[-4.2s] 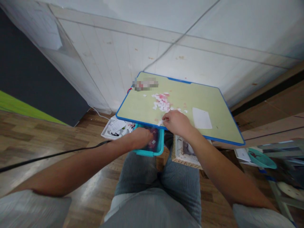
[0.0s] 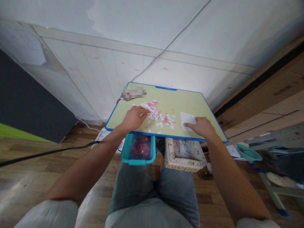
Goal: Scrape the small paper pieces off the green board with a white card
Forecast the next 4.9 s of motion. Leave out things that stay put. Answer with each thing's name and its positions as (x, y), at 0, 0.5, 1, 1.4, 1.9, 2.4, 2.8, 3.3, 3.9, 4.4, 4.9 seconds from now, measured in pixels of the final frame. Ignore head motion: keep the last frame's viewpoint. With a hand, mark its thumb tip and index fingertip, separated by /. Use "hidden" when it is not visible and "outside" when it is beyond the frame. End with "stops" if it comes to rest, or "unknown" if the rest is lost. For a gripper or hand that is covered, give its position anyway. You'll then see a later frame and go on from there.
white card: (188, 122) (193, 114) (160, 112) (159, 121) (160, 121) (165, 119) (164, 123) (157, 123) (144, 114) (148, 114) (146, 113)
pile of small paper pieces: (153, 111) (153, 111) (153, 111) (148, 108) (147, 108) (147, 108) (147, 108) (147, 108) (145, 105) stops
left hand: (147, 114)/(150, 113) (141, 107)/(142, 104) (136, 89)/(135, 83) (135, 85)/(131, 81) (136, 84)/(132, 83) (137, 85)/(133, 83) (139, 86)/(134, 85) (137, 85)/(133, 83) stops
right hand: (186, 124)/(196, 121) (193, 114)/(194, 111) (164, 114)/(164, 113) (164, 123)/(163, 123) (163, 122)/(163, 123) (169, 121)/(170, 122) (168, 125)/(166, 124) (162, 126)/(160, 125) (149, 115)/(148, 113) (154, 115)/(154, 113) (151, 114)/(152, 113)

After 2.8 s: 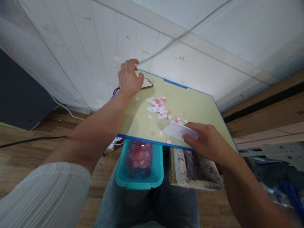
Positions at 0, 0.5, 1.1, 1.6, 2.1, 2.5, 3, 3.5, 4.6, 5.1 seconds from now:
white card: (181, 132) (172, 132) (155, 116) (161, 117) (158, 115) (169, 125) (162, 122) (164, 123) (167, 126) (165, 124)
left hand: (148, 74)/(141, 71) (146, 71)/(140, 68) (146, 73)/(141, 66) (144, 72)/(139, 64) (145, 72)/(140, 65) (144, 71)/(140, 64) (147, 71)/(140, 69) (142, 73)/(140, 63) (139, 73)/(137, 63) (128, 93)/(130, 88)
right hand: (186, 136)/(183, 134) (180, 137)/(175, 134) (162, 119)/(159, 115) (169, 120)/(167, 116) (165, 118)/(164, 115) (177, 129)/(175, 127) (168, 125)/(166, 122) (171, 126)/(169, 125) (173, 130)/(170, 127) (173, 129)/(169, 123)

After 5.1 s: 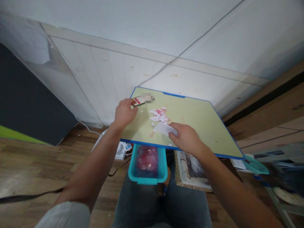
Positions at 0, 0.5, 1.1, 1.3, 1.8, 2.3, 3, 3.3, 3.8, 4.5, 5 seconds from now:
white card: (165, 129) (164, 129) (169, 136) (185, 142) (186, 138) (187, 146) (187, 136) (177, 129) (175, 121) (202, 141) (198, 136)
left hand: (135, 108)/(136, 104) (137, 122)/(141, 117) (138, 122)/(141, 118) (138, 122)/(141, 117) (138, 122)/(141, 118) (138, 122)/(141, 117) (138, 122)/(141, 118) (138, 122)/(141, 118) (138, 122)/(140, 118) (139, 122)/(140, 117) (142, 122)/(143, 117)
right hand: (172, 133)/(169, 129) (170, 132)/(168, 127) (176, 140)/(172, 135) (193, 146)/(189, 143) (192, 141)/(186, 137) (196, 148)/(189, 143) (195, 141)/(191, 136) (185, 134)/(181, 130) (182, 126)/(180, 122) (207, 143)/(204, 140) (203, 138)/(197, 138)

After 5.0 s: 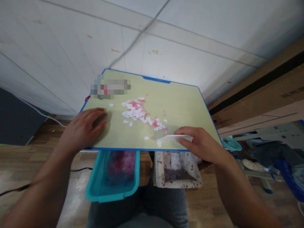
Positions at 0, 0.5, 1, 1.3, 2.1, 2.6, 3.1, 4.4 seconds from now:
white card: (175, 137) (184, 133) (192, 129) (179, 112) (150, 111) (154, 112) (161, 114) (175, 129)
pile of small paper pieces: (135, 111) (135, 111) (135, 111) (135, 111) (134, 115) (144, 119) (143, 122) (135, 110)
left hand: (105, 122)/(108, 114) (106, 122)/(108, 114) (105, 123)/(108, 114) (104, 123)/(107, 115) (120, 122)/(118, 110) (139, 112)/(142, 108) (136, 120)/(138, 114) (139, 125)/(142, 122)
right hand: (180, 140)/(174, 139) (193, 136)/(186, 137) (195, 128)/(196, 126) (180, 112)/(183, 110) (152, 110)/(153, 106) (155, 110)/(154, 105) (168, 113)/(165, 106) (181, 127)/(180, 119)

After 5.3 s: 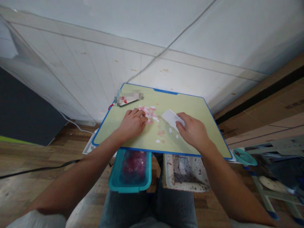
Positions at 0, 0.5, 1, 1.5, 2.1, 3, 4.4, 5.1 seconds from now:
white card: (173, 120) (178, 129) (168, 110) (169, 114) (170, 114) (181, 119) (165, 109) (157, 108)
left hand: (146, 122)/(149, 122) (156, 125)/(161, 122) (153, 125)/(157, 120) (152, 123)/(154, 119) (156, 125)/(158, 121) (161, 130)/(164, 126) (148, 127)/(152, 120) (150, 120)/(153, 113)
right hand: (179, 123)/(177, 118) (185, 130)/(183, 126) (175, 111)/(173, 107) (175, 114)/(173, 112) (177, 114)/(176, 112) (189, 119)/(188, 115) (172, 112)/(169, 111) (166, 111)/(164, 109)

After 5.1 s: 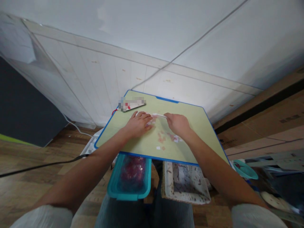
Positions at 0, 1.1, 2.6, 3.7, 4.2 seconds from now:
white card: (159, 115) (162, 111) (162, 129) (196, 139) (192, 150)
pile of small paper pieces: (149, 119) (146, 116) (140, 122) stops
left hand: (152, 126)/(154, 119) (152, 130)/(153, 126) (138, 132)/(139, 120) (149, 143)/(151, 140) (138, 127)/(137, 120)
right hand: (167, 118)/(165, 117) (169, 112)/(167, 109) (172, 129)/(167, 128) (203, 139)/(199, 136) (200, 147)/(196, 141)

